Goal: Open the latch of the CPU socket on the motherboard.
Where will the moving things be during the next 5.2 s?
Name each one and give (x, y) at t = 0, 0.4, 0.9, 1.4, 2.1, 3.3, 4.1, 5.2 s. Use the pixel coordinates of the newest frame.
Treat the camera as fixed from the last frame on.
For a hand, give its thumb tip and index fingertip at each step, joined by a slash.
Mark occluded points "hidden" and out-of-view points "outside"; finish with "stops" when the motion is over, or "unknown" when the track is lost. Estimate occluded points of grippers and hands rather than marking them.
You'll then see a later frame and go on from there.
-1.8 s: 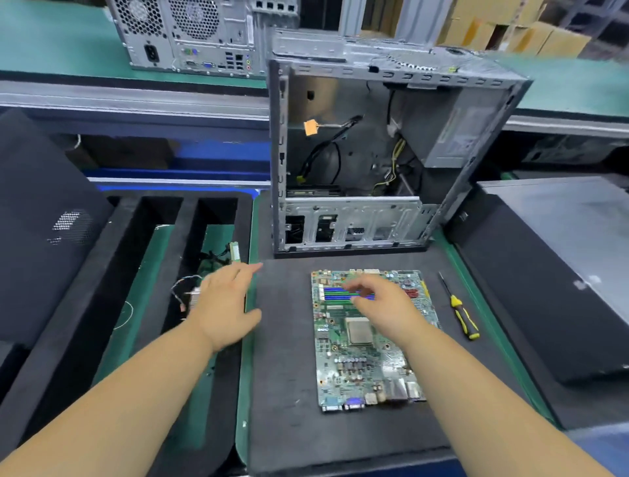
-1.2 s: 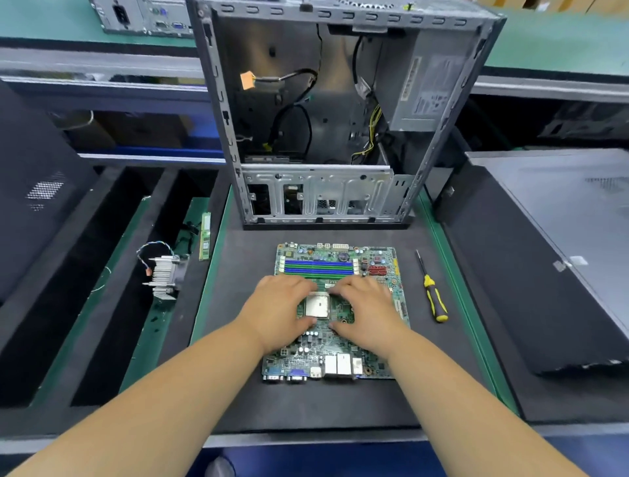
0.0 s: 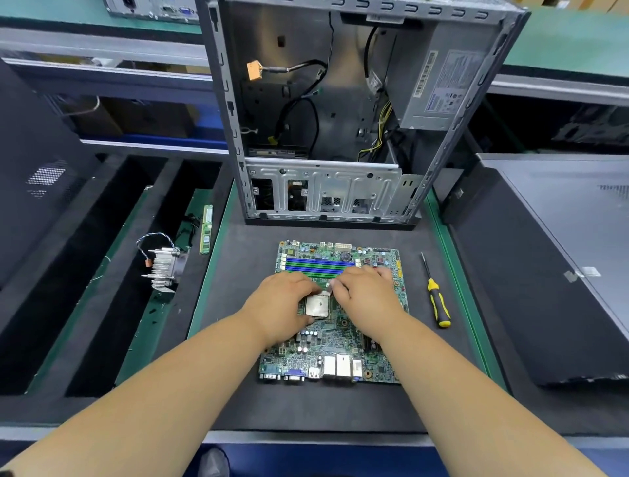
left hand: (315, 317)/(321, 283) (310, 317)/(320, 282) (303, 315)/(307, 279) (305, 317)/(307, 283) (318, 319)/(316, 278) (312, 320)/(315, 281) (302, 321)/(307, 281) (300, 322)/(304, 284)
right hand: (336, 278)/(335, 294) (338, 275)/(335, 293) (309, 317)/(312, 289) (310, 314)/(310, 296) (326, 292)/(327, 283) (315, 300)/(316, 291) (305, 320)/(308, 298) (308, 317)/(307, 315)

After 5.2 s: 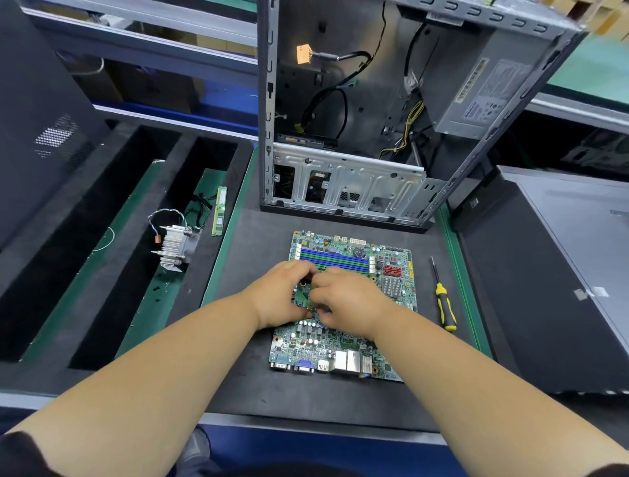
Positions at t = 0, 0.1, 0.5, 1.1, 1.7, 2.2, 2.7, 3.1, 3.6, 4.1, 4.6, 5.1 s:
left hand: (311, 314)/(318, 277) (311, 314)/(318, 277) (310, 314)/(316, 278) (312, 314)/(317, 276) (311, 313)/(317, 277) (331, 310)/(333, 284) (331, 307)/(332, 288) (337, 314)/(337, 281) (338, 310)/(338, 280) stops
right hand: (321, 309)/(319, 308) (320, 310)/(319, 308) (322, 317)/(319, 311) (318, 308)/(318, 292) (320, 310)/(320, 289) (334, 312)/(336, 292) (335, 301)/(338, 286) (343, 306)/(347, 307) (338, 315)/(346, 298) (339, 316)/(345, 294) (352, 278)/(353, 278) (350, 265)/(348, 269)

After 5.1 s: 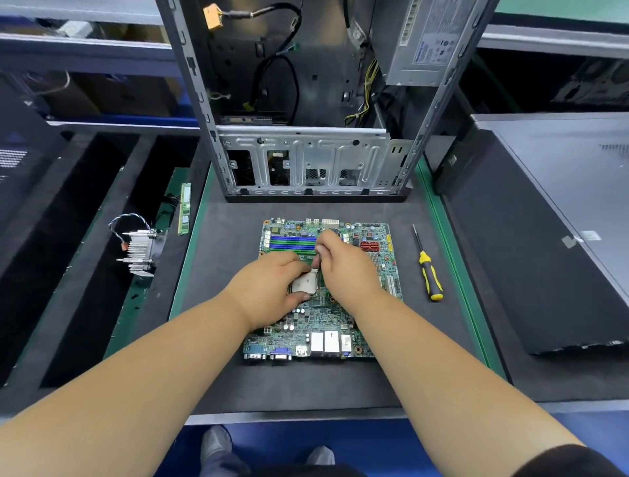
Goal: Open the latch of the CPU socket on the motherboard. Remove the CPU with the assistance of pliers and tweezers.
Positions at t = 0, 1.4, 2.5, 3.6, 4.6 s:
left hand: (310, 294)/(312, 265) (317, 293)/(308, 276) (311, 298)/(308, 298) (228, 305)/(237, 285) outside
right hand: (320, 245)/(319, 250) (321, 248)/(322, 254) (320, 248)/(320, 254) (257, 268)/(258, 273) outside

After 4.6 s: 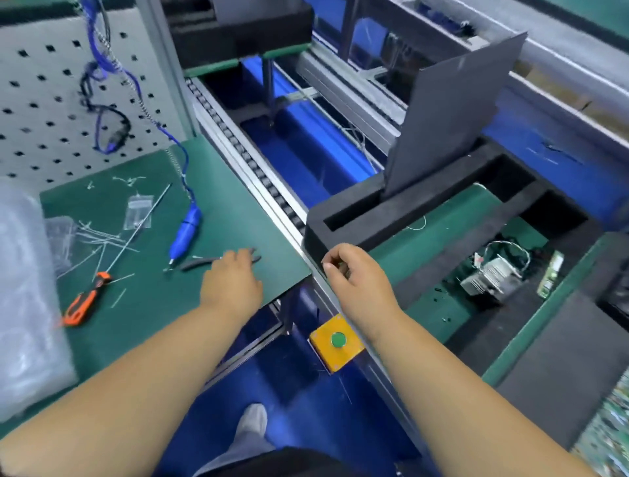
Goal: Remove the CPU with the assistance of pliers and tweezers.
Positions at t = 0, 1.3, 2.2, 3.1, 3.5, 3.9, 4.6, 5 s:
green motherboard: (607, 441) (607, 441) (607, 441) (607, 441) (607, 441) (607, 441) (623, 475) (611, 470)
gray-handled pliers: (232, 260) (376, 234) outside (591, 445) (596, 452) outside outside outside
left hand: (257, 280)/(247, 262) (361, 248)/(359, 246) outside outside/(592, 402) outside/(596, 406) outside/(599, 400) outside outside
right hand: (327, 264)/(325, 268) (389, 247)/(399, 233) outside outside outside outside outside outside

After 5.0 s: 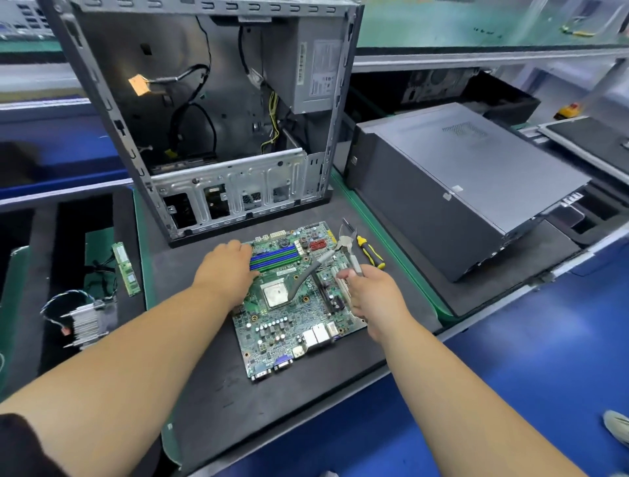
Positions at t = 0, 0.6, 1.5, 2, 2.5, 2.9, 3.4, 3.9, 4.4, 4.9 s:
green motherboard: (293, 297) (288, 315) (278, 318) (282, 316) (274, 312) (262, 315) (258, 284) (262, 285) (254, 285) (254, 285)
gray-handled pliers: (334, 257) (321, 247) (326, 249) (340, 269) (332, 248) (312, 229) (309, 214) (296, 235) (314, 264) (316, 292)
left hand: (260, 268)/(246, 255) (253, 292)/(231, 281) (252, 298)/(210, 287) (260, 298)/(218, 268) (245, 301)/(206, 287) (208, 265)/(202, 274) (187, 281)/(189, 291) (220, 253)/(207, 254) (321, 286)/(314, 286) (259, 295)/(266, 277)
right hand: (354, 273)/(338, 277) (345, 264)/(330, 266) (344, 265)/(332, 270) (358, 287)/(343, 289) (345, 267)/(331, 265) (329, 242)/(316, 243) (323, 229)/(310, 231) (316, 247)/(302, 253) (304, 267)/(313, 259) (314, 317)/(323, 286)

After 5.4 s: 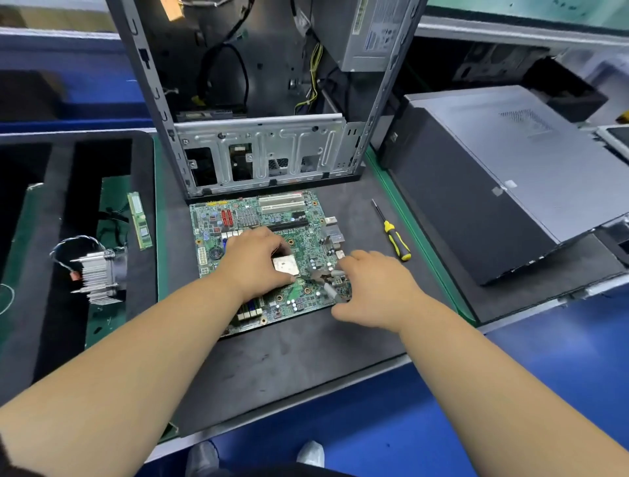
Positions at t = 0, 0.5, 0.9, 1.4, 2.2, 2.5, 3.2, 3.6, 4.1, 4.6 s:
gray-handled pliers: (329, 282) (328, 282) (328, 282) (328, 281) (331, 275) (346, 248) (351, 209) (364, 193) (375, 205) (368, 202)
left hand: (297, 278)/(292, 252) (297, 277)/(295, 254) (296, 275)/(294, 254) (294, 275)/(292, 255) (297, 275)/(295, 255) (310, 237)/(303, 230) (334, 224)/(354, 229) (352, 200)/(370, 204) (390, 194)/(377, 188) (372, 231)/(383, 220)
right hand: (334, 304)/(341, 275) (340, 298)/(337, 276) (341, 296)/(334, 269) (342, 293)/(338, 275) (343, 289)/(349, 279) (334, 260)/(343, 246) (440, 268)/(429, 260) (431, 270)/(419, 265) (419, 272)/(407, 263) (419, 285)/(417, 273)

